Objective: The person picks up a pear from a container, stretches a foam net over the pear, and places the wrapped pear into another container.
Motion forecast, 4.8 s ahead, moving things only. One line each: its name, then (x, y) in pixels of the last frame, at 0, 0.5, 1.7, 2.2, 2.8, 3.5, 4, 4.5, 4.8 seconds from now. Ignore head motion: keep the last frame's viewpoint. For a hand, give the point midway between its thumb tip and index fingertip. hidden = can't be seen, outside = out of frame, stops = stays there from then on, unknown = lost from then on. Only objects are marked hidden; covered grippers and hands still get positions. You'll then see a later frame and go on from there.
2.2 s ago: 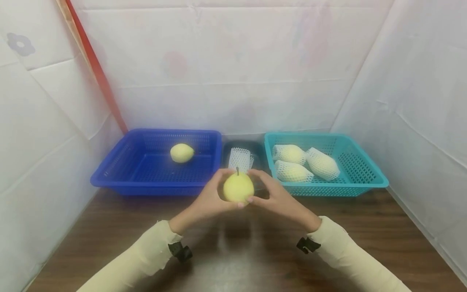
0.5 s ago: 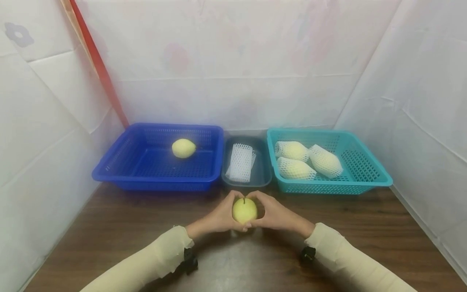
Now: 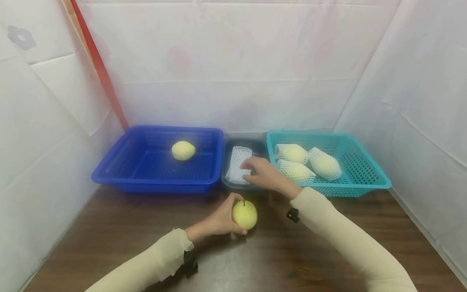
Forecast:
white foam net sleeve: (239, 165) (240, 163) (242, 159) (238, 157) (245, 154) (256, 167) (255, 171) (252, 174) (238, 169)
left hand: (238, 218) (239, 218) (234, 185) (227, 159) (232, 158) (226, 159) (229, 169) (231, 163) (234, 164)
right hand: (236, 174) (229, 173) (242, 147) (238, 154) (238, 162) (254, 154) (259, 161) (257, 164) (253, 161)

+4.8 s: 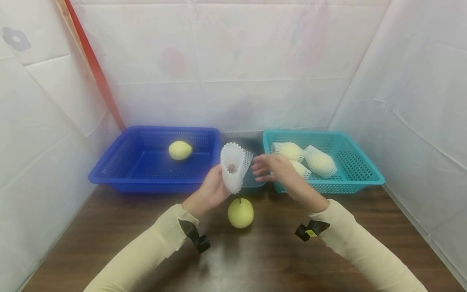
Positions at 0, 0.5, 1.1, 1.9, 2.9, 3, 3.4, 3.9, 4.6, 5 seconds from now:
yellow pear: (241, 213) (241, 213) (241, 213) (241, 213) (242, 214) (243, 214) (245, 210) (248, 201) (247, 194) (247, 193)
white foam net sleeve: (233, 167) (244, 186) (242, 179) (241, 204) (243, 211) (244, 211) (246, 207) (248, 198) (246, 192) (246, 189)
left hand: (230, 163) (235, 169) (228, 168) (224, 195) (225, 201) (225, 201) (226, 199) (227, 189) (229, 190) (232, 191)
right hand: (249, 159) (239, 174) (240, 174) (243, 193) (244, 198) (244, 197) (243, 194) (244, 188) (245, 187) (240, 192)

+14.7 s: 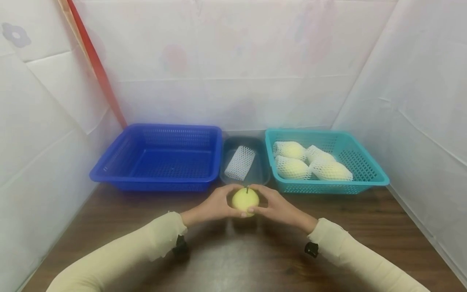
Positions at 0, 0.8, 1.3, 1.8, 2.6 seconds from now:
yellow pear: (245, 202) (243, 210) stops
left hand: (240, 203) (237, 213) stops
right hand: (240, 200) (237, 209) (233, 168) (230, 168) (234, 175)

